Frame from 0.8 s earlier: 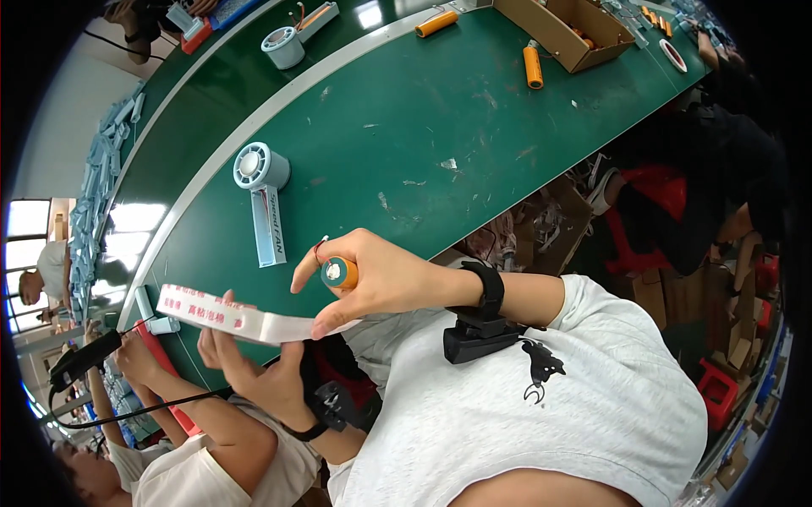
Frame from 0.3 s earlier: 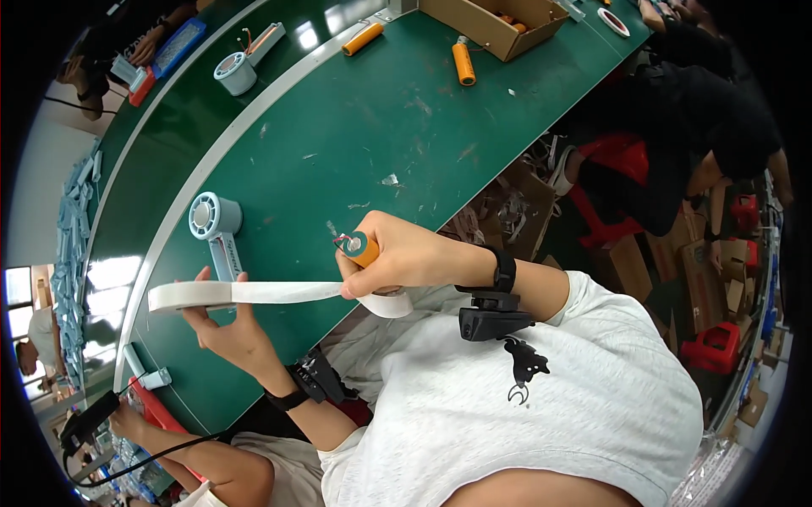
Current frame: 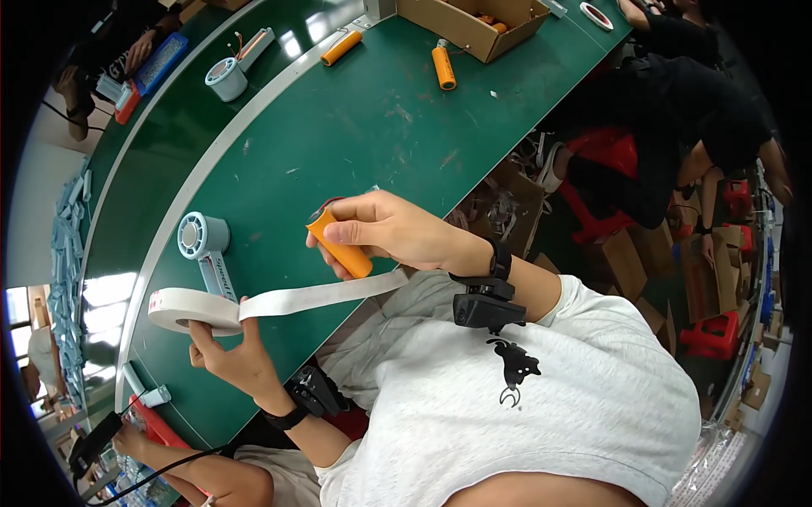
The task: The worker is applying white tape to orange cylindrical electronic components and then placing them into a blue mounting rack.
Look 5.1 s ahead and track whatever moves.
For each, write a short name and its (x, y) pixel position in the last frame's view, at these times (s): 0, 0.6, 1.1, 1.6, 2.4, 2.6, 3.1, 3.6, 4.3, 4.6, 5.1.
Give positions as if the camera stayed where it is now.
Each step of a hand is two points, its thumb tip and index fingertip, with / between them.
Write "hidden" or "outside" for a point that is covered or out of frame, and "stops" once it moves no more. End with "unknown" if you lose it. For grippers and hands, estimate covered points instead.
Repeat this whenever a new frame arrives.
orange cylindrical battery with wires: (340, 245) (277, 230) (272, 218) (195, 335) (343, 194) (323, 221) (296, 222) (303, 208) (283, 231) stops
roll of white foam tape: (195, 312) (234, 277) (245, 283) (202, 393) (203, 380) stops
light blue handheld fan housing: (209, 255) (209, 255) (209, 255) (209, 255) (274, 245) (272, 242) (278, 239) (276, 235) (263, 251) stops
left hand: (244, 306)/(202, 309) (286, 296)/(248, 276) (293, 290)/(247, 279) (220, 386)/(208, 384) (254, 279)/(258, 229) (255, 272)/(266, 237) (272, 256)/(270, 240) (262, 242)/(254, 237) (251, 239)/(245, 234) (260, 241)/(253, 232) (249, 227)/(241, 221)
right hand: (324, 242)/(317, 249) (267, 249)/(263, 219) (260, 196)/(252, 191) (210, 334)/(204, 321) (340, 219)/(314, 191) (323, 220)/(293, 202) (305, 232)/(288, 223) (309, 214)/(293, 203) (289, 235)/(279, 233) (301, 246)/(289, 242) (290, 242)/(276, 235)

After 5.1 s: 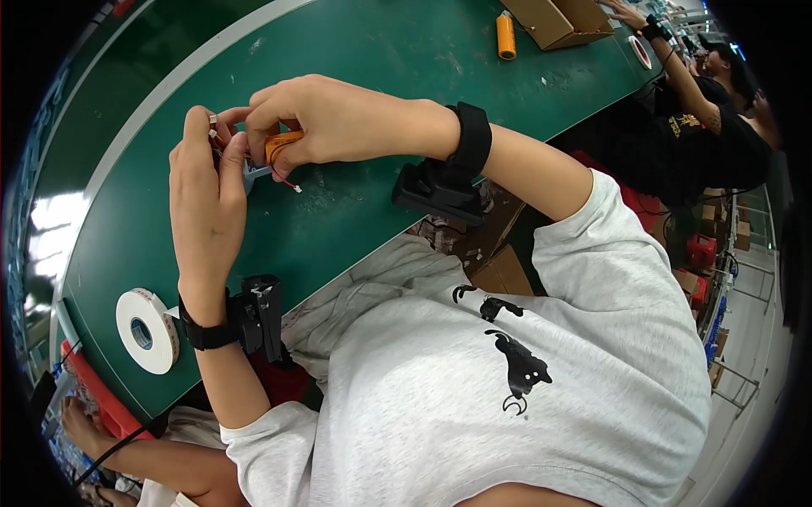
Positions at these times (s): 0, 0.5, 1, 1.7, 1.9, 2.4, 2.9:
orange cylindrical battery with wires: (283, 147) (338, 138) (373, 59) (302, 147) (296, 147) (302, 148) (290, 155)
light blue handheld fan housing: (255, 170) (239, 178) (243, 161) (253, 154) (245, 163) (279, 169) (285, 164)
left hand: (238, 141)/(229, 131) (259, 135)/(257, 129) (260, 143)/(262, 128) (248, 146)/(243, 146) (245, 141)/(238, 142) (267, 152)/(264, 140) (273, 159)/(268, 147)
right hand: (285, 171)/(271, 158) (322, 148)/(309, 140) (399, 58)/(404, 16) (304, 162)/(303, 153) (286, 163)/(284, 154) (330, 141)/(308, 136) (299, 156)/(302, 146)

